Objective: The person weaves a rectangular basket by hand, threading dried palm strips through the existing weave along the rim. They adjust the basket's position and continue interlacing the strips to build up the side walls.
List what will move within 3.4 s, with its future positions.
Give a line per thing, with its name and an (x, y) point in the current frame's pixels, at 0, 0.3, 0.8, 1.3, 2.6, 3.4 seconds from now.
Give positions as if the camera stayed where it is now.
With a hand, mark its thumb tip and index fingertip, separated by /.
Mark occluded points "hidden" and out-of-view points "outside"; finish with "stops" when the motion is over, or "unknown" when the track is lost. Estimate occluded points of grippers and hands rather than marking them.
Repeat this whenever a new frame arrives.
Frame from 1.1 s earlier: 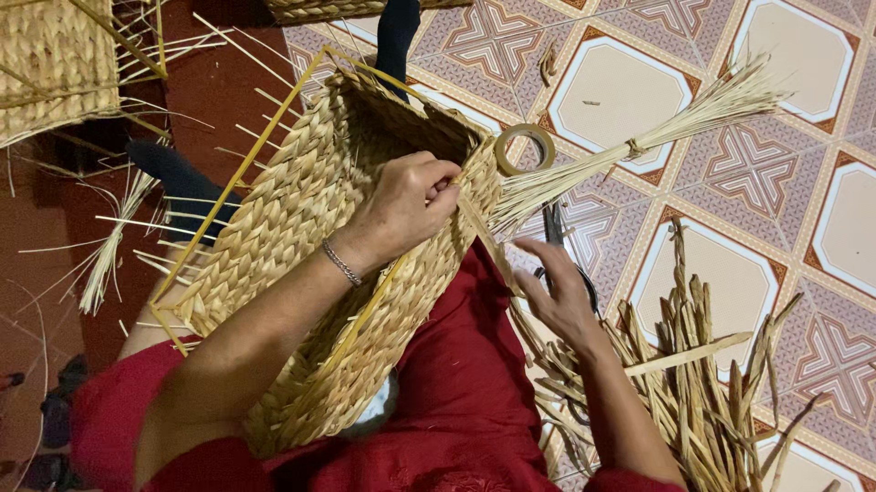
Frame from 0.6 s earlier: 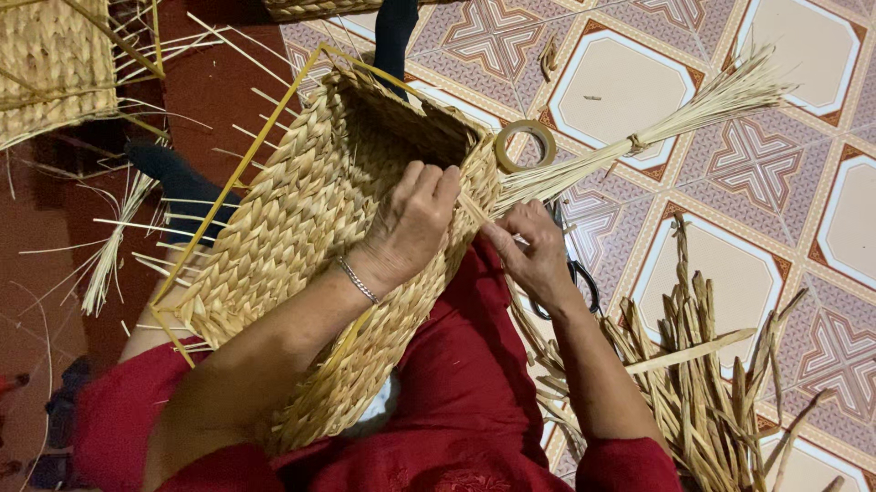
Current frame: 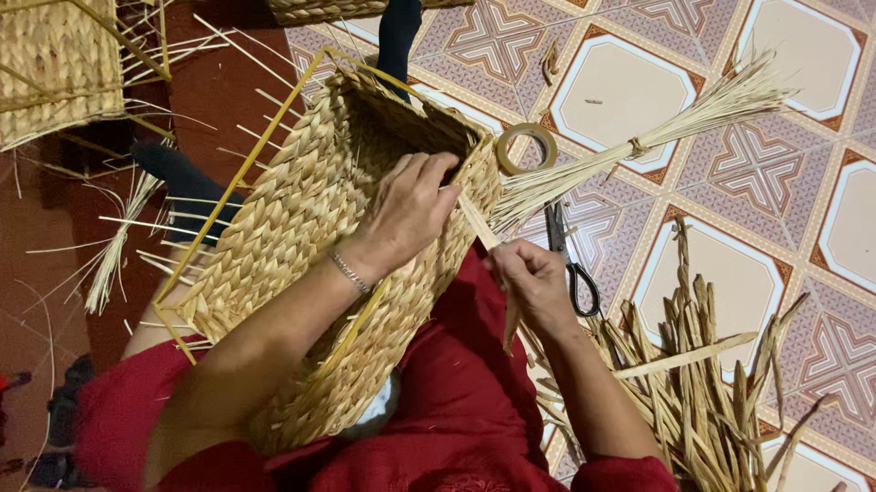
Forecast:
flat dried palm strip: (494, 250) (491, 268) (380, 224) (279, 65) (353, 84) (394, 52)
left hand: (458, 186)/(456, 172) (464, 196)/(470, 179) (439, 155)/(436, 154) (330, 70)/(330, 70) (433, 178)/(434, 167) (448, 196)/(442, 176)
right hand: (501, 251)/(494, 266) (514, 250)/(489, 260) (467, 181)/(472, 138) (454, 196)/(475, 140) (457, 202)/(485, 137) (454, 202)/(484, 137)

